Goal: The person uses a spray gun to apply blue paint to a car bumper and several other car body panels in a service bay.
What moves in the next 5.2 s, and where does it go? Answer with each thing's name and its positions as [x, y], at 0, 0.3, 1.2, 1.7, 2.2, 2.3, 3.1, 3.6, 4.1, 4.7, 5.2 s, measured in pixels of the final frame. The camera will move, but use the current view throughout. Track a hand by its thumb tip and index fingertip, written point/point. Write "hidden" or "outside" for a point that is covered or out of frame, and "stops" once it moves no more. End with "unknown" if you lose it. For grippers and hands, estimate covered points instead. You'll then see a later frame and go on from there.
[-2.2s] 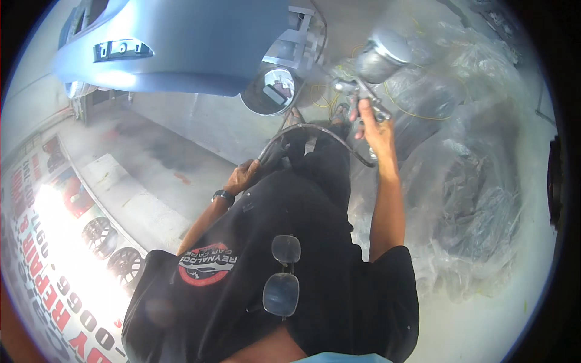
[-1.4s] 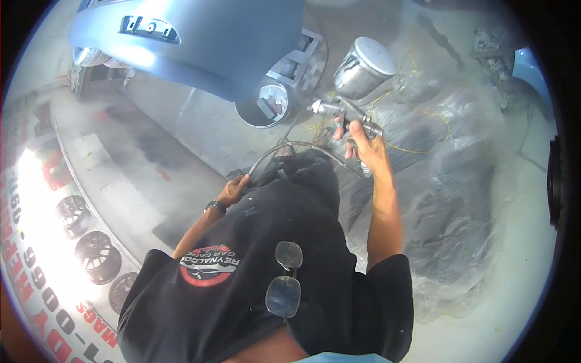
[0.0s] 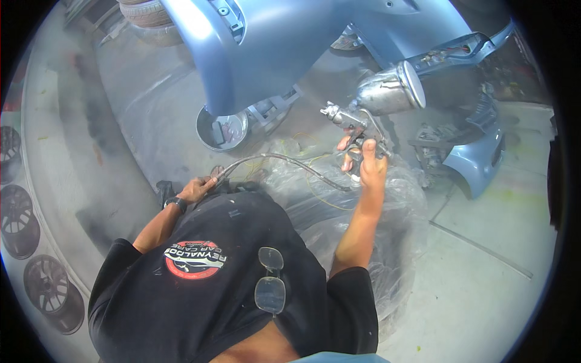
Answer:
metal spray gun with paint cup: [368, 113] [418, 93] [415, 74] [396, 34] outside outside [226, 174] [190, 119] [169, 76] [155, 52] [261, 57]
black air hose: [280, 156] [302, 150] [314, 138] [297, 142] [254, 160] [239, 153] [209, 178] [208, 178] [131, 168] [183, 161] [218, 190]
left hand: [215, 178]/[212, 188] [225, 173]/[225, 184] [234, 168]/[233, 180] [231, 176]/[231, 186] [218, 179]/[224, 188] [212, 178]/[220, 186] [202, 204]/[203, 201] [201, 202]/[203, 200] [209, 185]/[203, 166] [205, 184]/[199, 168] [215, 175]/[218, 158]
right hand: [376, 134]/[355, 127] [413, 100]/[396, 101] [416, 70]/[400, 77] [406, 51]/[381, 56] outside/[309, 18] outside/[262, 5] [217, 198]/[226, 184] [179, 168]/[193, 149] [146, 107]/[175, 95] [136, 84]/[161, 75] [224, 86]/[248, 89]

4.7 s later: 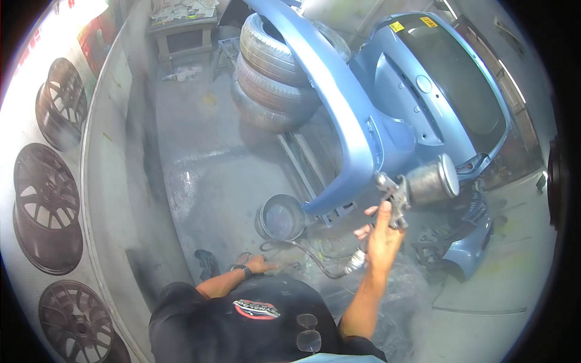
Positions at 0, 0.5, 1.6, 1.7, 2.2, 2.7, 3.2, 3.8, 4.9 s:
metal spray gun with paint cup: [404, 191] [442, 214] [476, 180] [463, 189] [444, 225] [408, 238] [376, 246] [381, 240] [469, 182]
black air hose: [302, 248] [334, 274] [384, 241] [381, 245] [365, 253] [345, 263] [334, 268] [341, 268] [429, 215]
left hand: [279, 269]/[266, 253] [294, 263]/[292, 249] [316, 249]/[310, 254] [310, 246]/[304, 253] [299, 249]/[293, 255] [285, 255]/[276, 259] [285, 261]/[273, 264] [299, 260]/[286, 266] [373, 230]/[366, 241]
right hand: [389, 201]/[385, 198] [436, 222]/[423, 221] [466, 180]/[459, 185] [453, 199]/[447, 198] [433, 232]/[427, 232] [398, 249]/[394, 248] [372, 259]/[368, 260] [378, 250]/[373, 252] [469, 190]/[463, 187]

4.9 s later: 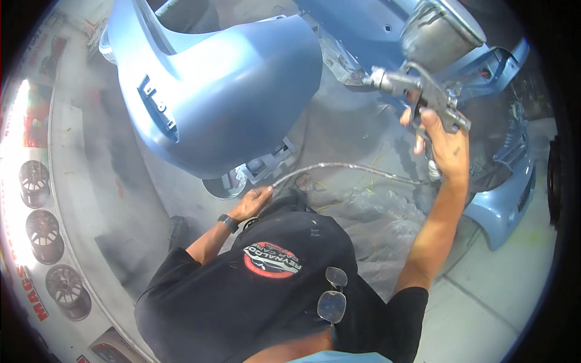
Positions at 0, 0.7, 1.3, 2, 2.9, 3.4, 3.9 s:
metal spray gun with paint cup: [425, 80] [416, 83] [381, 63] outside outside outside outside
black air hose: [345, 165] [347, 173] [364, 150] [364, 65] [307, 11] outside outside
left hand: [272, 189]/[268, 203] [277, 197]/[275, 212] [315, 197]/[321, 216] [333, 140]/[344, 157] [336, 90]/[344, 98] [326, 74]/[334, 77] [301, 53]/[310, 57]
right hand: [422, 104]/[413, 97] [422, 101]/[407, 102] [384, 69]/[377, 77] outside outside outside outside

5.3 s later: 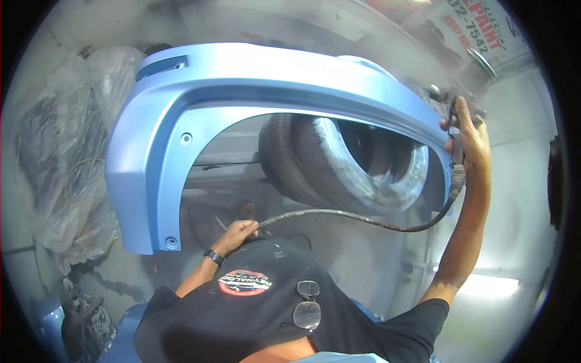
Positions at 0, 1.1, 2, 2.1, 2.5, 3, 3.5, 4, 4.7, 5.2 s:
metal spray gun with paint cup: [464, 93] [490, 122] [493, 167] [489, 164] [483, 193] [463, 256] [473, 242] [482, 248] [480, 242] [488, 208]
black air hose: [350, 215] [398, 210] [422, 223] [423, 229] [413, 242] [394, 270] [411, 254] [434, 255] [443, 252] [450, 240]
left hand: [256, 222]/[254, 236] [273, 213]/[260, 226] [331, 227]/[312, 236] [326, 226]/[308, 236] [320, 227]/[307, 231] [321, 231]/[311, 234] [342, 224]/[330, 229] [378, 230]/[367, 235] [399, 230]/[393, 234] [409, 234]/[402, 239]
right hand: [459, 94]/[449, 104] [496, 125]/[483, 128] [490, 164]/[484, 168] [486, 168]/[479, 171] [479, 194]/[472, 197] [460, 249]/[453, 251] [470, 243]/[463, 241] [482, 251]/[475, 248] [482, 248]/[474, 247] [488, 213]/[481, 212]

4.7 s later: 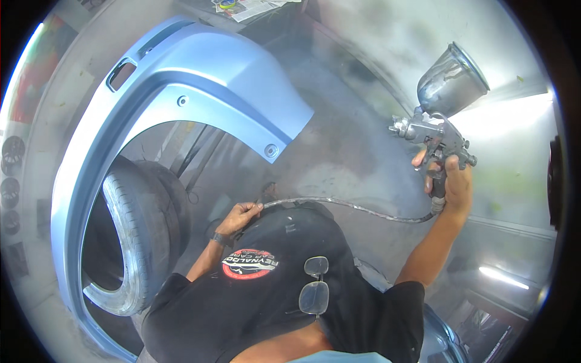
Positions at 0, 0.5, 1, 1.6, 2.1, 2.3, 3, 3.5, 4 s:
metal spray gun with paint cup: [440, 123] [393, 12] outside [365, 11] outside outside [313, 4] outside [258, 6]
black air hose: [345, 204] [358, 156] [399, 113] [376, 82] [350, 49] [354, 54] [372, 41] [361, 52] [313, 29]
left hand: [261, 205]/[258, 217] [284, 191]/[283, 205] [331, 182]/[332, 197] [339, 142]/[340, 157] [345, 127]/[353, 137] [361, 121]/[370, 129] [384, 127]/[388, 129] [365, 112]/[374, 120] [346, 87]/[341, 96]
right hand: [453, 145]/[428, 140] [402, 25]/[385, 36] [416, 4]/[390, 5] [387, 21]/[377, 24] outside outside/[306, 2] [327, 9]/[325, 16] [309, 7]/[309, 11] [272, 9]/[266, 11]

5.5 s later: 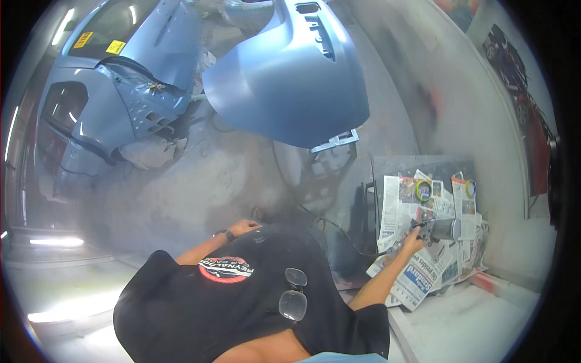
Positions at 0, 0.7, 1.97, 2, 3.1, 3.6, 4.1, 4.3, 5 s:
metal spray gun with paint cup: [432, 230] [382, 203] [200, 178] [198, 181] [423, 228] [417, 232] stops
black air hose: [336, 227] [324, 183] hidden hidden [328, 246] [328, 246] hidden hidden hidden
left hand: [263, 227]/[262, 226] [361, 216]/[362, 220] [206, 211]/[214, 205] [200, 209]/[206, 206] [243, 232]/[243, 234] [267, 229]/[269, 228] [268, 224]/[271, 225] [268, 221]/[270, 223] [170, 183]/[181, 195]
right hand: [419, 226]/[412, 232] [359, 221]/[366, 219] [210, 202]/[218, 193] [207, 203]/[215, 193] [414, 223]/[412, 228] [382, 226]/[385, 226] [288, 226]/[286, 227] [281, 225]/[281, 224] [292, 214]/[290, 211]

